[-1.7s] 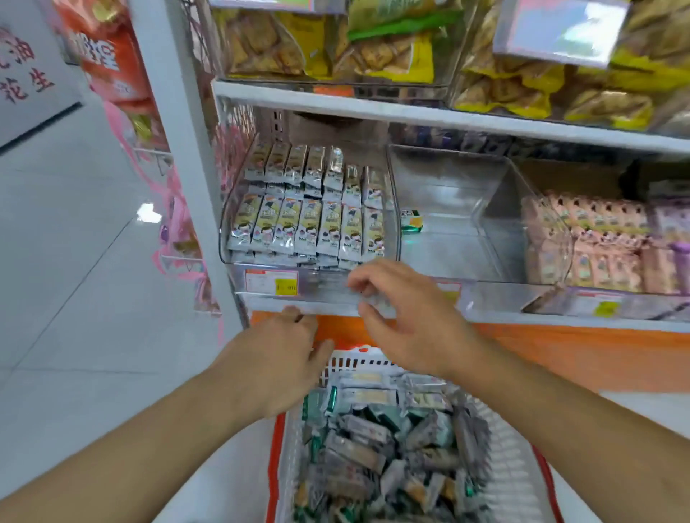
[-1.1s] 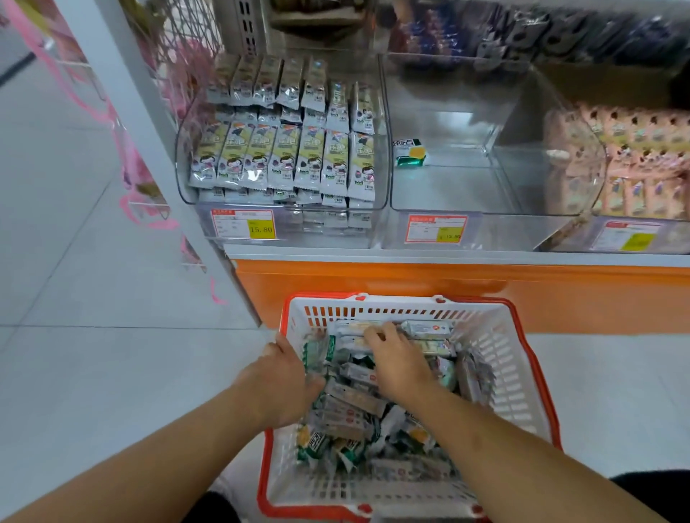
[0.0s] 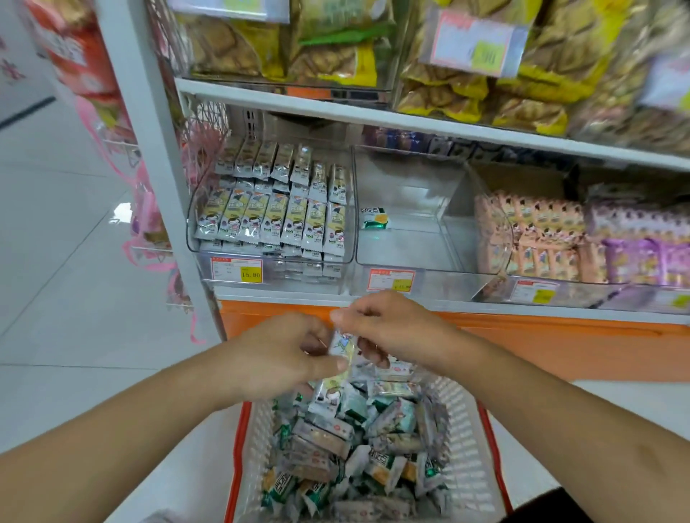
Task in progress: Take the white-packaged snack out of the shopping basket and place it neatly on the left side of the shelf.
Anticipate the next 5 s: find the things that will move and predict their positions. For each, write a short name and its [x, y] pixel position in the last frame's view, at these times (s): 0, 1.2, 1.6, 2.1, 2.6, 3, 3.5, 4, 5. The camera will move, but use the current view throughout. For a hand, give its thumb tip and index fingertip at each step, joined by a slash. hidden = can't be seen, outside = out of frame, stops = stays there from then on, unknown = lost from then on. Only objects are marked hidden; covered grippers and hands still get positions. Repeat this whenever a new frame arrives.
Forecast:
white snack packet: [334, 372] [316, 168] stops
white snack packet: [395, 370] [395, 370] [395, 370] [395, 370] [395, 370] [382, 382] [341, 374] [340, 309] [333, 173]
left hand: [352, 358]/[336, 360] [256, 248]/[254, 257] [259, 248]/[256, 258] [286, 278]/[281, 275] [285, 396]/[259, 387] [284, 393]/[266, 396] [356, 351]/[349, 363] [349, 304]/[340, 316] [253, 270]/[245, 268]
right hand: [330, 313]/[344, 334] [310, 177]/[318, 150] [310, 171]/[318, 144] [348, 237]/[348, 213] [395, 394]/[391, 358] [388, 397]/[379, 375] [361, 373]/[322, 327] [328, 347]/[331, 268] [326, 174]/[329, 146]

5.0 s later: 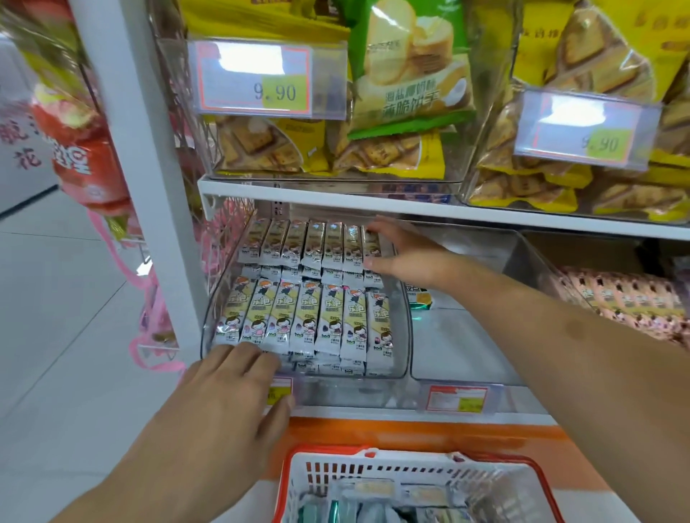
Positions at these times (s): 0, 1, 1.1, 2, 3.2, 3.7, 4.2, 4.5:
white snack packet: outside outside outside outside [331, 396] [230, 297] stops
left hand: [283, 405]/[271, 392] [337, 466]/[323, 441] [329, 510]/[307, 478] outside/[274, 511] [270, 402]/[262, 356] [244, 473]/[251, 372] [267, 481]/[262, 429] outside
right hand: [364, 259]/[366, 225] [410, 396]/[405, 366] [400, 496]/[391, 469] outside [308, 453]/[326, 345] [204, 320]/[229, 271] [301, 414]/[302, 408] outside

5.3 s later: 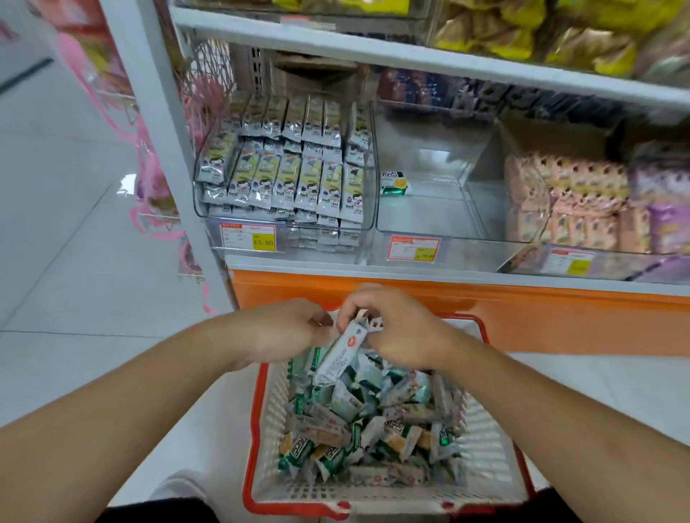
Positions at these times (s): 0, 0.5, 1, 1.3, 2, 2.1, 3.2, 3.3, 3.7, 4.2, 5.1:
white snack packet: [341, 352] [344, 309] [325, 264] [266, 171] [242, 161] stops
white snack packet: [320, 429] hidden hidden hidden hidden hidden [316, 405] [312, 381] [348, 307] [331, 279] [264, 163]
left hand: [342, 331]/[335, 341] [361, 291]/[349, 300] [304, 237]/[298, 238] [251, 240]/[237, 195] [251, 258]/[242, 201] [254, 254]/[249, 209] [275, 371]/[261, 376] [297, 345]/[278, 359] [365, 319]/[351, 315] [358, 267]/[322, 272] [257, 268]/[244, 209]
right hand: [351, 345]/[342, 334] [337, 339]/[327, 268] [309, 304]/[314, 214] [247, 200]/[255, 129] [220, 173]/[238, 122] [226, 171]/[240, 124] [316, 429]/[317, 405] [318, 404]/[312, 376] [373, 334]/[354, 284] [316, 315]/[326, 241] [255, 173]/[264, 135]

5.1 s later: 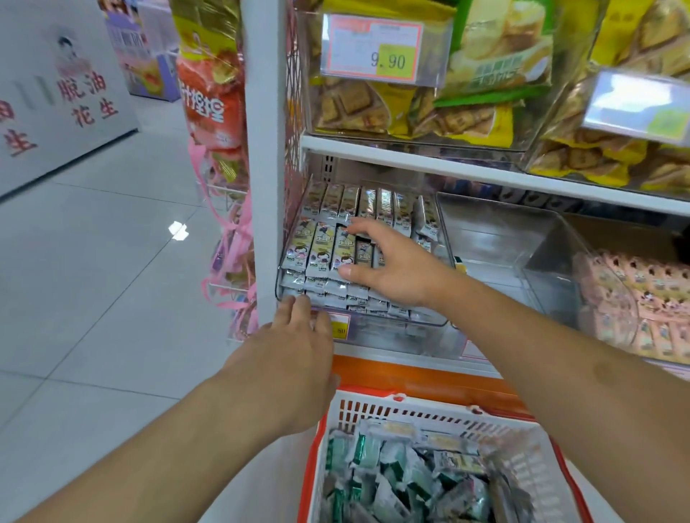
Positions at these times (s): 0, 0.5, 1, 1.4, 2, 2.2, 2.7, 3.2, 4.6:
white snack packet: outside outside outside outside outside [456, 459] [430, 381] [367, 255] [364, 257]
left hand: [338, 365]/[326, 301] [354, 468]/[334, 425] [357, 481]/[318, 446] [342, 484]/[310, 431] [458, 502]/[414, 505] [449, 449]/[436, 439] [433, 366]/[410, 378] [355, 324]/[341, 292] [357, 491]/[314, 425]
right hand: [340, 266]/[346, 228] [416, 502]/[411, 492] outside outside [470, 472]/[417, 456] [452, 419]/[422, 367] [409, 426]/[411, 326] [352, 272]/[367, 225] outside

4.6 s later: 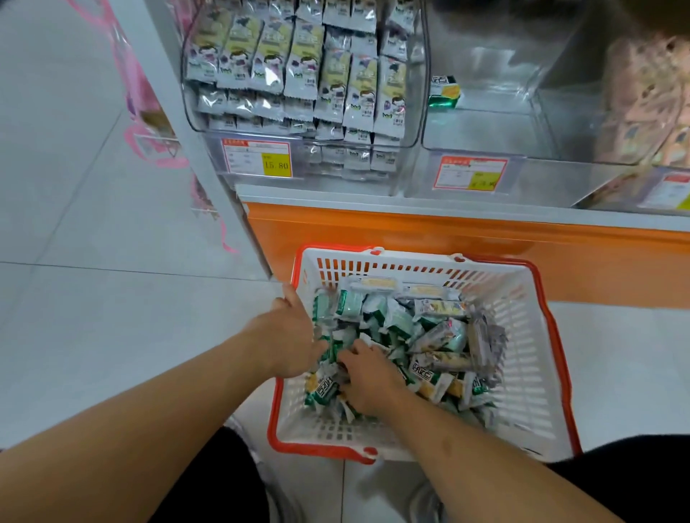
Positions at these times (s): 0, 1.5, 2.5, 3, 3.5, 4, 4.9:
white snack packet: [343, 370] [369, 232] [332, 56] stops
white snack packet: [442, 453] [442, 453] [442, 453] [442, 453] [422, 417] [409, 386] [387, 113]
left hand: [328, 332]/[283, 280] [367, 190]/[391, 206] [298, 149]/[268, 102] [328, 249]/[312, 242] [329, 322]/[279, 284] [323, 313]/[308, 307] [375, 149]/[354, 155]
right hand: [345, 381]/[343, 364] [356, 283]/[359, 158] [317, 76]/[334, 20] [372, 257]/[383, 240] [440, 422]/[428, 395] [403, 383]/[429, 386] [393, 201]/[393, 116]

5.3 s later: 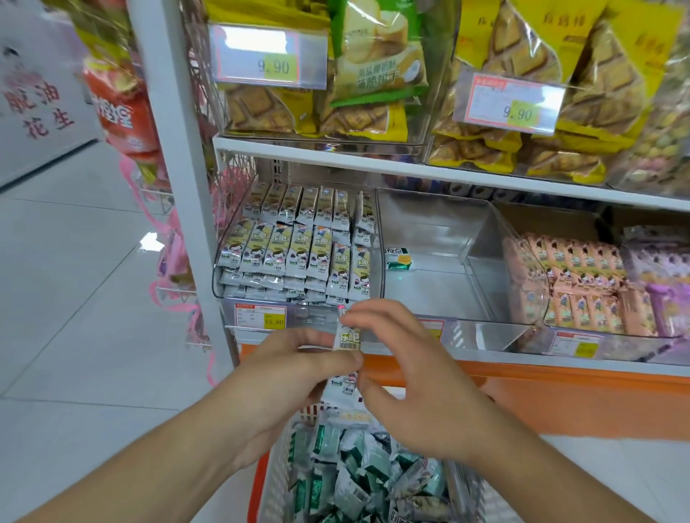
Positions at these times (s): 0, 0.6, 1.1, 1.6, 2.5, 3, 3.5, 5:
white snack packet: [345, 361] [344, 330] [339, 257] stops
white snack packet: [415, 443] [415, 443] [415, 443] [415, 443] [410, 442] [367, 413] [375, 266] [358, 256]
left hand: [370, 362]/[346, 347] [353, 321]/[337, 320] [304, 312]/[294, 290] [317, 331]/[310, 312] [307, 461]/[275, 429] [386, 413]/[382, 417] [330, 301]/[331, 300] [296, 439]/[273, 413]
right hand: [357, 376]/[340, 321] [331, 367]/[342, 301] [324, 273]/[337, 228] [346, 292]/[351, 268] [396, 443]/[448, 417] [356, 478]/[356, 362] [353, 295]/[369, 229] [395, 454]/[383, 420]

